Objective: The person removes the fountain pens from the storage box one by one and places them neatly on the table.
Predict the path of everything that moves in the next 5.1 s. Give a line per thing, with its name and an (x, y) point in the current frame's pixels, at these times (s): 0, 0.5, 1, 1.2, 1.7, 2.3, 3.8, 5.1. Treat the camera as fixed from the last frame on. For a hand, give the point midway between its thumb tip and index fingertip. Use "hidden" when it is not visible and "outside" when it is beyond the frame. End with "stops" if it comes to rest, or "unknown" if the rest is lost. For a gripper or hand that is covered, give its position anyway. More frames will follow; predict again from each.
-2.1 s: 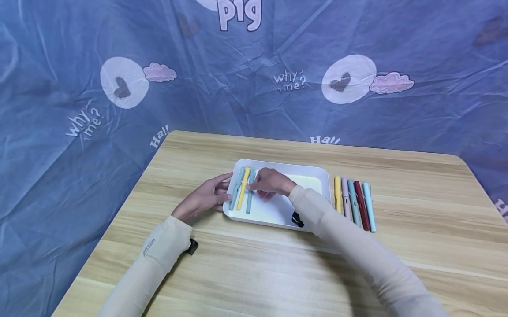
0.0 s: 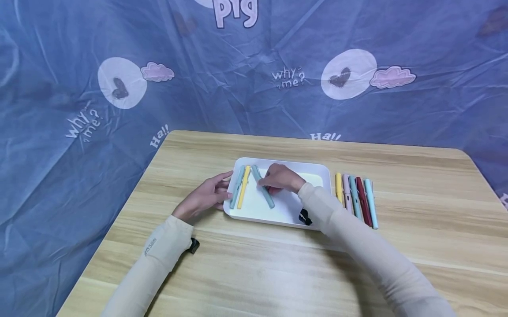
teal fountain pen: (263, 187) (267, 187) (272, 181) (277, 174) (289, 168) (312, 165) (379, 181) (382, 203)
right hand: (267, 187) (272, 188) (275, 182) (279, 174) (290, 167) (315, 164) (385, 178) (386, 204)

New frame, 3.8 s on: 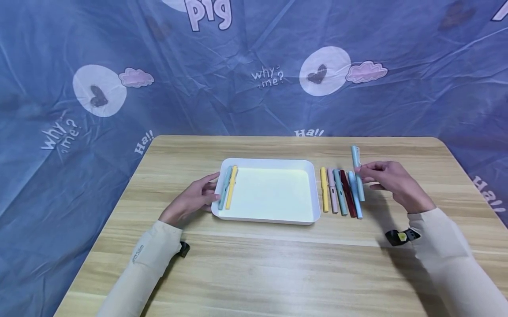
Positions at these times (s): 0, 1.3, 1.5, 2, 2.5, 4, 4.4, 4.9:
teal fountain pen: (358, 173) (363, 195) stops
right hand: (364, 170) (368, 195) (368, 195) (369, 196) (372, 194) (354, 160) (335, 155) (296, 157)

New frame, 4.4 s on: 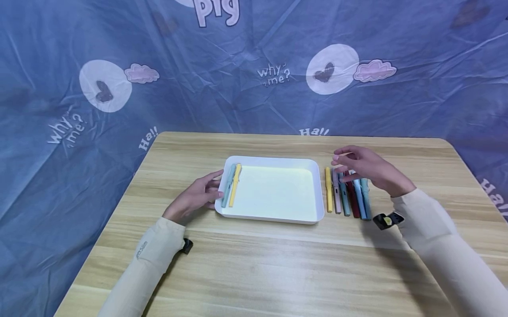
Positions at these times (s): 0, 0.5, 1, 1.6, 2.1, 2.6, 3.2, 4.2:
right hand: (341, 155) (302, 156) (265, 168) (245, 177) (242, 179) (239, 182) (241, 183) (245, 185)

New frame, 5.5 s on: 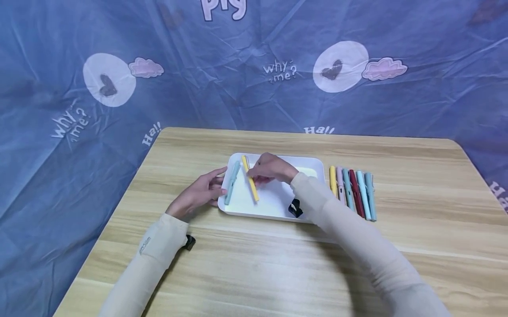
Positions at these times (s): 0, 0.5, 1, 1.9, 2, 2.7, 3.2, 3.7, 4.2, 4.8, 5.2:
yellow fountain pen: (251, 179) (255, 169) (271, 158) (313, 157) (317, 158) (354, 168) (373, 177) (383, 190) (382, 195) stops
right hand: (255, 179) (259, 169) (276, 157) (318, 154) (322, 155) (361, 165) (382, 174) (390, 189) (389, 196) stops

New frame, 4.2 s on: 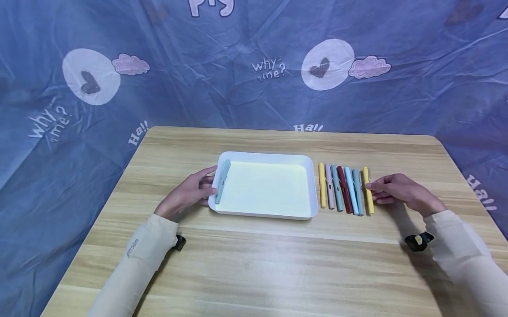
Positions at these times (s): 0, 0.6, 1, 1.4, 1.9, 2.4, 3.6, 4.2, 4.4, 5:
right hand: (375, 191) (373, 192) (374, 193) (374, 193) (373, 193) (373, 193) (374, 195) (379, 189) (376, 184) (346, 166)

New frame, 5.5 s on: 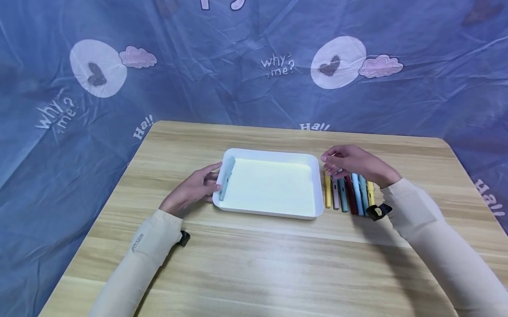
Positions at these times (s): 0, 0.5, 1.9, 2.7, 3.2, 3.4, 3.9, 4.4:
teal fountain pen: (227, 179) (227, 179) (227, 179) (227, 179) (226, 178) (226, 179) (229, 178) (246, 180)
right hand: (327, 159) (303, 158) (245, 172) (237, 173) (232, 172) (232, 172) (234, 172) (246, 176)

